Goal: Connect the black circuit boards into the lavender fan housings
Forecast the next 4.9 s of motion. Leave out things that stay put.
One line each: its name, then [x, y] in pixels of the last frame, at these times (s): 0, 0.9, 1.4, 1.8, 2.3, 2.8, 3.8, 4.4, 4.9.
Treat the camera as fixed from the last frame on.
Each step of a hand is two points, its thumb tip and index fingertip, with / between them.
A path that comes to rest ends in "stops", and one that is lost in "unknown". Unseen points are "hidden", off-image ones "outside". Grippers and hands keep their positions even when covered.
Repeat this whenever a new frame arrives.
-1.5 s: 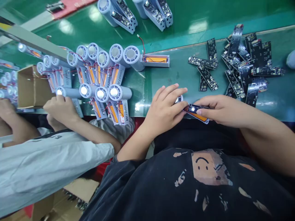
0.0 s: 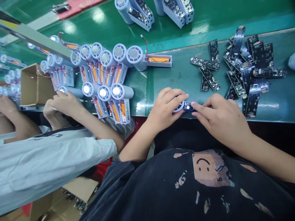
lavender fan housing with circuit board: [187, 107] [187, 105] [194, 104] [196, 107] [192, 105] [189, 104] [196, 102] outside outside
left hand: [184, 108]/[189, 97] [183, 108]/[188, 100] [183, 112]/[186, 111] [187, 114]/[188, 111] [183, 109]/[187, 97] [185, 109]/[188, 101] [181, 109]/[185, 90] [166, 104]/[166, 94] [166, 70]/[171, 55]
right hand: [195, 113]/[192, 105] [195, 112]/[192, 105] [199, 113]/[195, 106] [200, 113]/[194, 107] [197, 111]/[192, 106] [194, 108]/[191, 107] [195, 112]/[197, 105] outside unknown

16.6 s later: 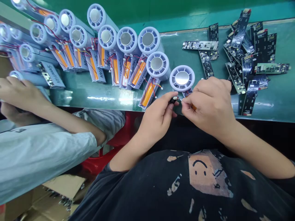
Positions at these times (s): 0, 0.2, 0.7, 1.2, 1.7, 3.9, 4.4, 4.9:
lavender fan housing with orange battery: [185, 85] [185, 84] [184, 83] [184, 83] [188, 91] [190, 94] [187, 93] [188, 92]
left hand: [171, 105]/[179, 95] [170, 106]/[179, 96] [172, 108]/[182, 96] [176, 109]/[183, 99] [175, 113]/[190, 99] [187, 103]/[190, 98] [177, 103]/[177, 94] [178, 106]/[185, 100]
right hand: [186, 95]/[191, 107] [184, 97]/[190, 108] [185, 96]/[186, 106] [184, 99]/[186, 107] [198, 94]/[194, 93] [191, 96]/[182, 92] [188, 99]/[184, 102] [192, 105]/[187, 108]

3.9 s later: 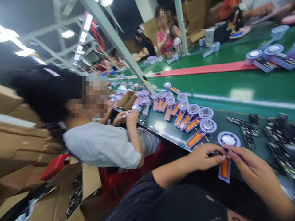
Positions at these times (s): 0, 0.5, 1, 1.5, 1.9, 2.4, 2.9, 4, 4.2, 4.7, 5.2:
black circuit board: [214, 153] [209, 151] [214, 153] [216, 156] [214, 153] [212, 152] [213, 152] [217, 160] [217, 157] [213, 157] [211, 153]
left hand: [223, 159]/[226, 156] [215, 154]/[215, 148] [215, 157]/[222, 156] [220, 159]/[223, 158] [220, 156]/[221, 156] [218, 159]/[213, 149] [217, 155]/[213, 150] [216, 167]/[223, 152] [214, 163]/[219, 151] [215, 162]/[221, 155] [212, 158]/[212, 148]
right hand: [228, 155]/[220, 148] [225, 155]/[221, 157] [228, 161]/[224, 161] [225, 157]/[222, 159] [225, 157]/[221, 156] [225, 155]/[221, 156] [223, 156]/[219, 157] [222, 156]/[222, 158] [223, 156]/[223, 157] [222, 154]/[221, 156] [230, 160]/[229, 158]

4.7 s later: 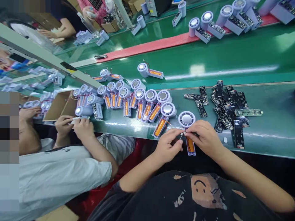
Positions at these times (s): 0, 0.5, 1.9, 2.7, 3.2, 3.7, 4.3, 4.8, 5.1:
left hand: [182, 140]/[186, 132] [178, 138]/[177, 128] [181, 139]/[183, 138] [181, 136]/[180, 130] [180, 137]/[181, 127] [180, 137]/[183, 129] [182, 137]/[180, 128] [184, 139]/[185, 131] [184, 142]/[186, 133]
right hand: [185, 131]/[186, 132] [192, 133]/[192, 132] [184, 136]/[181, 134] [184, 135]/[183, 137] [186, 129]/[185, 131] [186, 128]/[186, 132] [186, 129]/[186, 131] [185, 130]/[186, 133] [185, 133]/[187, 131]

